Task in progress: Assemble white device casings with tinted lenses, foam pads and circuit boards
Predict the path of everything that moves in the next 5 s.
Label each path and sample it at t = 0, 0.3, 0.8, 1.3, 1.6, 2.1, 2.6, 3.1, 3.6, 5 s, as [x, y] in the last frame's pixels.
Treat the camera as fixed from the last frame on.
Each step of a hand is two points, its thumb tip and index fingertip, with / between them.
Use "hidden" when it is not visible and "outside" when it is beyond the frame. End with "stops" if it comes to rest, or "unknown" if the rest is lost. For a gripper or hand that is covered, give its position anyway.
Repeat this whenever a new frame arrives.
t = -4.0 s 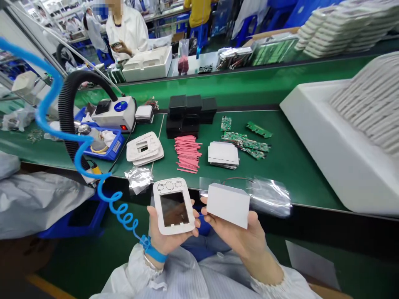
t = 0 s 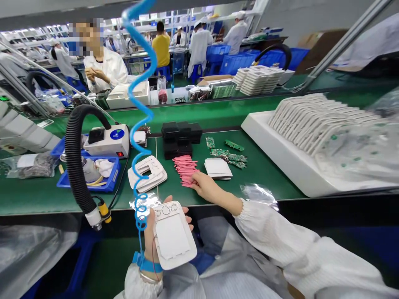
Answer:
white device casing: [174, 235] [174, 241] [196, 237] [207, 237] [209, 233] [204, 211] [193, 206] [200, 220] [226, 239] [200, 202]
white backlight pad with wires: [173, 238] [173, 244] [197, 242] [208, 242] [210, 238] [205, 214] [193, 208] [202, 225] [229, 244] [203, 197]
pink foam strip: [189, 186] [191, 186] [206, 227] [206, 219] [205, 207] [204, 189] [189, 190] hidden hidden hidden
small green circuit board: [210, 142] [210, 142] [210, 142] [210, 142] [210, 142] [210, 142] [214, 131] [191, 202] [208, 218] [185, 203]
left hand: [154, 207]/[170, 196] [153, 213]/[169, 198] [171, 211]/[181, 198] [198, 216]/[200, 204] [202, 217]/[198, 194] [196, 197]/[192, 174] [168, 181]/[186, 174] [174, 194]/[187, 184] [217, 226]/[205, 195] [194, 201]/[186, 193]
right hand: [193, 184]/[192, 185] [195, 180]/[195, 182] [207, 216]/[207, 221] [208, 210]/[200, 203] [205, 206]/[207, 204] [203, 170]/[206, 170] [216, 140]/[218, 138] [204, 203]/[196, 196] [220, 217]/[219, 215] [205, 203]/[208, 212]

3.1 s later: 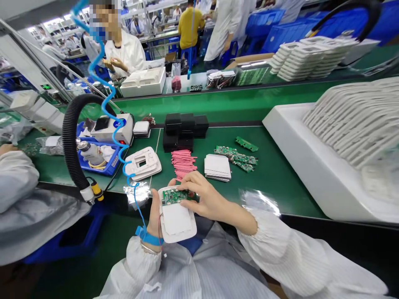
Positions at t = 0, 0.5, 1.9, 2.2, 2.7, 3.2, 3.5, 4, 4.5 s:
white device casing: [177, 214] [190, 236] [179, 198] [180, 199] [180, 199] [185, 205] [200, 253] [176, 185] [176, 184]
white backlight pad with wires: [178, 218] [192, 241] [184, 193] [183, 192] [183, 192] [185, 204] [195, 251] hidden hidden
small green circuit board: [175, 196] [186, 213] [169, 196] [170, 196] [170, 195] [175, 199] [181, 226] hidden hidden
clear protective film: hidden hidden hidden hidden hidden hidden hidden [204, 202] [186, 235]
left hand: [156, 186]/[175, 179] [184, 223]/[187, 192] [173, 196]/[170, 187] [173, 195]/[167, 182] [174, 195]/[162, 177] [178, 200]/[171, 183] [181, 215]/[191, 210] [176, 194]/[174, 184] [175, 192]/[173, 184]
right hand: [183, 199]/[175, 191] [190, 215]/[189, 213] [183, 199]/[184, 208] [180, 201]/[181, 210] [180, 203]/[182, 212] [186, 204]/[184, 216] [198, 214]/[184, 213] [204, 206]/[205, 206] [192, 227]/[199, 233]

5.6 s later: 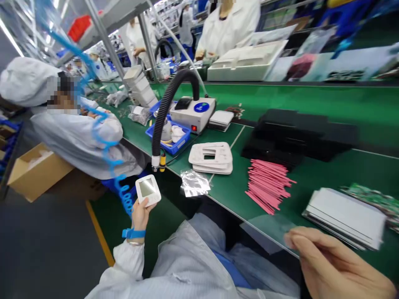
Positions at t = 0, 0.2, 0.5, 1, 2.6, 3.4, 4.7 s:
white device casing: [148, 191] [163, 196] [215, 204] [242, 209] [183, 197] [245, 222] [264, 203]
dark tinted lens: [147, 188] [163, 191] [216, 197] [244, 202] [182, 192] [247, 216] hidden
clear protective film: [268, 231] [278, 235] [296, 242] [326, 248] [302, 252] [354, 273] [354, 273]
left hand: [153, 199]/[151, 194] [162, 204]/[161, 197] [212, 214]/[210, 204] [237, 218]/[235, 208] [181, 204]/[180, 197] [240, 230]/[240, 222] [243, 170]/[285, 186]

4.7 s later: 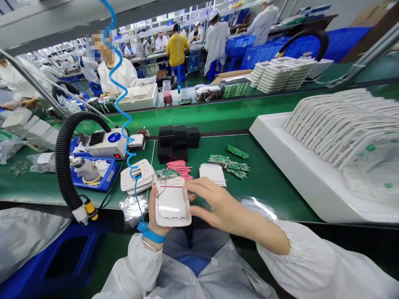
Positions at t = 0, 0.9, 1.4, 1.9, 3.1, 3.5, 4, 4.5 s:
white device casing: [173, 202] [176, 192] [174, 189] [169, 193] [156, 202] [171, 204] [179, 206] [165, 239]
dark tinted lens: hidden hidden [174, 190] [169, 196] [157, 204] [173, 207] [179, 205] [163, 233]
white backlight pad with wires: [171, 202] [176, 197] [185, 189] [260, 174] [257, 178] stops
small green circuit board: [167, 174] hidden hidden [280, 191] stops
left hand: [156, 183]/[179, 182] [165, 175]/[176, 173] [162, 175]/[175, 173] [150, 180]/[176, 177] [138, 190]/[161, 180] [153, 188]/[174, 183] [157, 192]/[181, 193] [155, 250]/[156, 252]
right hand: [187, 209]/[180, 190] [169, 183]/[174, 189] [184, 180]/[185, 189] [260, 160]/[274, 171] [196, 182]/[192, 181] [200, 201]/[185, 198] [196, 205]/[185, 203] [171, 233]/[175, 241]

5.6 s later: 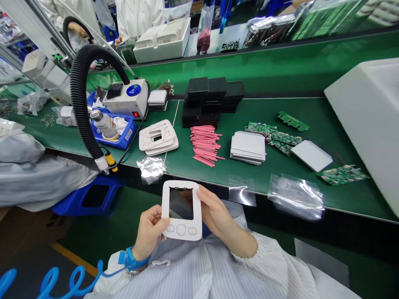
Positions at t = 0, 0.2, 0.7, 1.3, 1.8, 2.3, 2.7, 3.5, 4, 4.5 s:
white device casing: [181, 210] [182, 210] [181, 209] [181, 210] [197, 194] [192, 140] stops
dark tinted lens: [181, 203] [181, 203] [181, 202] [181, 203] [199, 188] [228, 182] [210, 182] [187, 190] [184, 198] [184, 198]
left hand: [172, 217]/[166, 223] [171, 217]/[166, 223] [171, 216]/[165, 222] [171, 217]/[166, 222] [185, 204]/[184, 185] [191, 147]/[169, 125] [225, 198]/[210, 164] [163, 179]/[202, 188] [168, 183]/[200, 193] [169, 183]/[199, 194]
right hand: [195, 189]/[185, 187] [194, 188]/[185, 188] [195, 189]/[188, 190] [196, 187]/[185, 187] [224, 171]/[191, 175] [260, 166]/[224, 161] [223, 174]/[211, 164] [186, 206]/[189, 172] [183, 220]/[187, 180] [204, 190]/[198, 188]

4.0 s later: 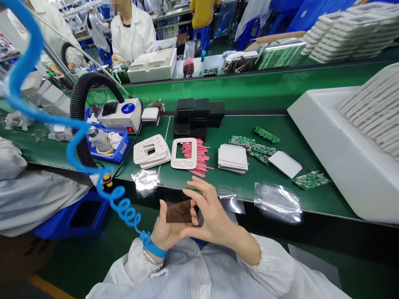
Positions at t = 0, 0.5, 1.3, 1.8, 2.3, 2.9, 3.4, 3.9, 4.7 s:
dark tinted lens: [180, 210] [179, 210] [191, 216] [182, 206] [186, 205] [192, 220] [198, 215] [204, 205] [198, 202]
left hand: [163, 196]/[194, 205] [164, 196]/[193, 205] [170, 199]/[210, 222] [166, 202]/[197, 200] [176, 211]/[198, 198] [185, 195]/[211, 226] [206, 238]/[203, 207] [186, 186]/[187, 187] [190, 188]/[193, 189]
right hand: [180, 232]/[181, 192] [197, 201]/[191, 199] [208, 218]/[175, 202] [200, 190]/[201, 191] [201, 191]/[201, 198] [199, 195]/[196, 191] [201, 238]/[190, 211] [218, 217]/[190, 199] [198, 223]/[192, 197]

